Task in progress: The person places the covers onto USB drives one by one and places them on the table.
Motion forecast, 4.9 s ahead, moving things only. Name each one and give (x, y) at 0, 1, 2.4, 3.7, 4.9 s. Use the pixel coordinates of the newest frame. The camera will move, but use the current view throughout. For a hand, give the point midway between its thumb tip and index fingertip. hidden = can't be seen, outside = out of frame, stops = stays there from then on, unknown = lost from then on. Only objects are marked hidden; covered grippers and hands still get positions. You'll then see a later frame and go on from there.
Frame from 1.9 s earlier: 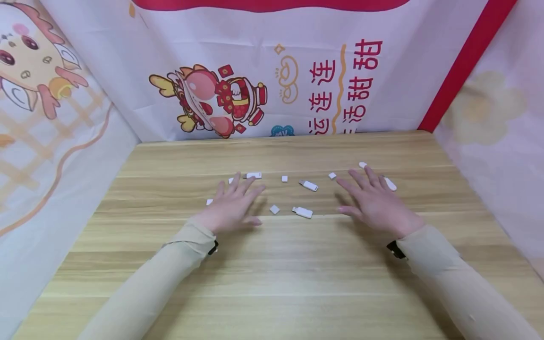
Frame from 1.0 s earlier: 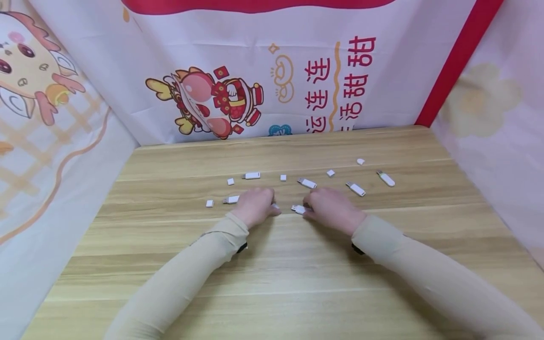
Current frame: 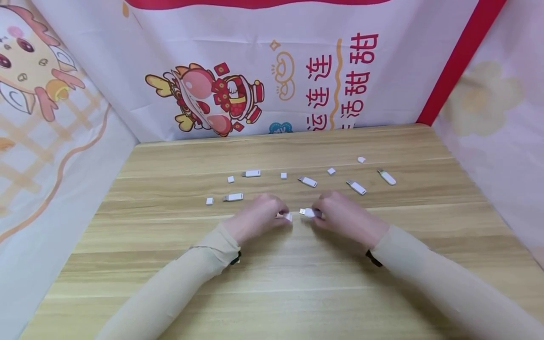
white USB drive: (311, 213) (306, 245) (307, 246) (306, 245) (299, 234)
white USB cap: (287, 216) (285, 246) (295, 247) (295, 246) (290, 235)
left hand: (286, 219) (282, 248) (291, 248) (292, 247) (288, 233)
right hand: (310, 218) (306, 246) (306, 247) (304, 246) (298, 236)

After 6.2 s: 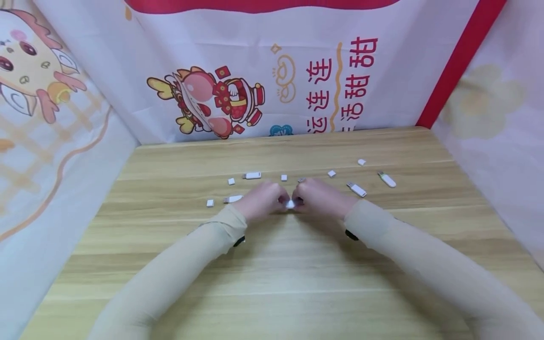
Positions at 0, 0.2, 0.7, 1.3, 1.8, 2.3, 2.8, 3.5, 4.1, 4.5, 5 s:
white USB drive: (307, 182) (307, 182) (307, 182) (307, 182) (307, 182) (307, 182) (307, 185) (308, 185) (309, 192) (305, 215) (301, 236)
white USB cap: (284, 178) (284, 178) (284, 178) (284, 178) (284, 178) (284, 178) (284, 179) (285, 179) (285, 187) (279, 216) (282, 240)
left hand: (285, 206) (286, 201) (286, 200) (286, 200) (286, 202) (278, 189) (281, 177) (283, 180) (285, 190) (278, 219) (281, 242)
right hand: (289, 207) (289, 201) (288, 200) (292, 201) (289, 201) (297, 189) (303, 185) (304, 187) (305, 196) (303, 218) (298, 241)

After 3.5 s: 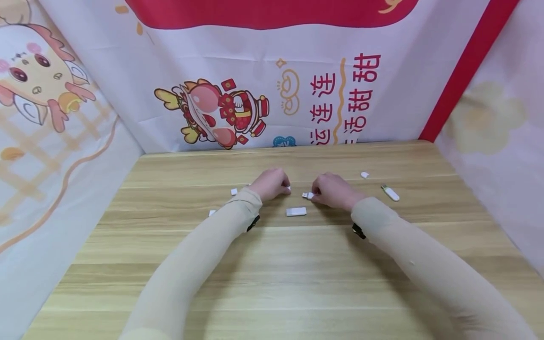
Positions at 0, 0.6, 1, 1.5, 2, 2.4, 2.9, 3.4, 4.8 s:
white USB drive: (312, 195) (313, 203) (311, 227) (307, 250) (307, 254) (306, 254) (306, 252) (309, 248) (306, 241)
white USB cap: (288, 189) (289, 198) (283, 228) (287, 253) (288, 256) (289, 256) (294, 254) (299, 249) (296, 242)
left hand: (286, 191) (289, 200) (282, 230) (285, 254) (287, 256) (287, 256) (292, 255) (296, 251) (294, 243)
right hand: (308, 197) (309, 207) (307, 230) (303, 253) (304, 257) (303, 256) (302, 256) (305, 251) (305, 246)

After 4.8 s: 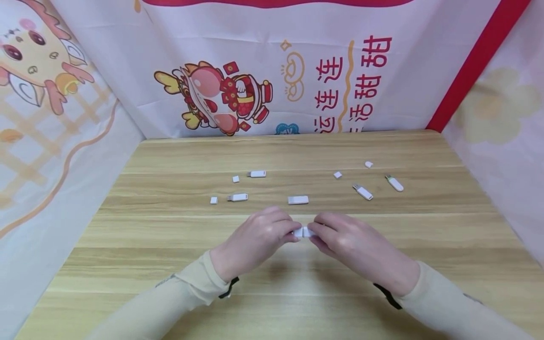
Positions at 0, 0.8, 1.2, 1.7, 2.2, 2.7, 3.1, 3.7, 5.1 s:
white USB drive: (309, 231) (303, 201) (302, 186) (301, 184) (298, 184) (298, 184) (298, 184) (300, 185) hidden
white USB cap: (298, 232) (293, 201) (295, 186) (295, 184) hidden hidden hidden (294, 185) hidden
left hand: (297, 233) (291, 204) (292, 188) (292, 185) (289, 184) (289, 184) (290, 184) (288, 182) (339, 177)
right hand: (308, 236) (299, 205) (298, 188) (297, 185) (296, 185) (297, 184) (297, 183) (300, 184) (366, 193)

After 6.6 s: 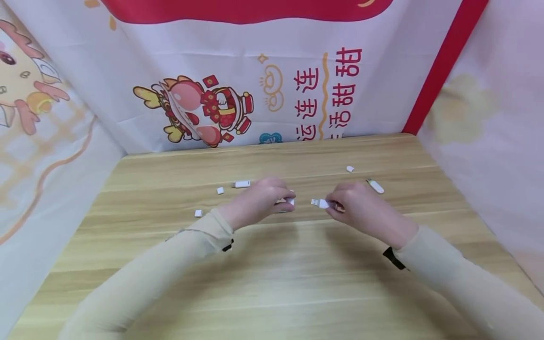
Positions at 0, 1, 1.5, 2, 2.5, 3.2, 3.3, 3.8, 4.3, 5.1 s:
white USB drive: (323, 204) (296, 233) (294, 233) (291, 235) (288, 237) (286, 236) (285, 234) (284, 228) (285, 224) (284, 220)
white USB cap: (292, 201) (277, 233) (279, 234) (280, 236) (279, 238) (278, 236) (277, 234) (277, 227) (279, 223) hidden
left hand: (292, 205) (278, 234) (280, 236) (279, 238) (278, 240) (276, 237) (275, 237) (275, 231) (278, 228) (276, 223)
right hand: (322, 208) (294, 236) (293, 237) (291, 238) (289, 240) (288, 239) (287, 237) (284, 230) (285, 227) unknown

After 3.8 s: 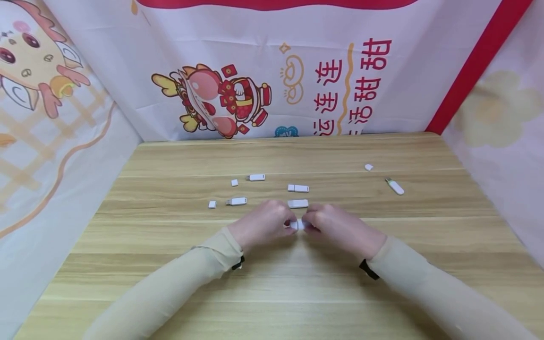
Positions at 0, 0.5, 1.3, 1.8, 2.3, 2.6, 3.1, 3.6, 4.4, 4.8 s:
left hand: (292, 228) (294, 225) (292, 220) (291, 221) (291, 222) (279, 208) (225, 197) (208, 207) (212, 206) (222, 208)

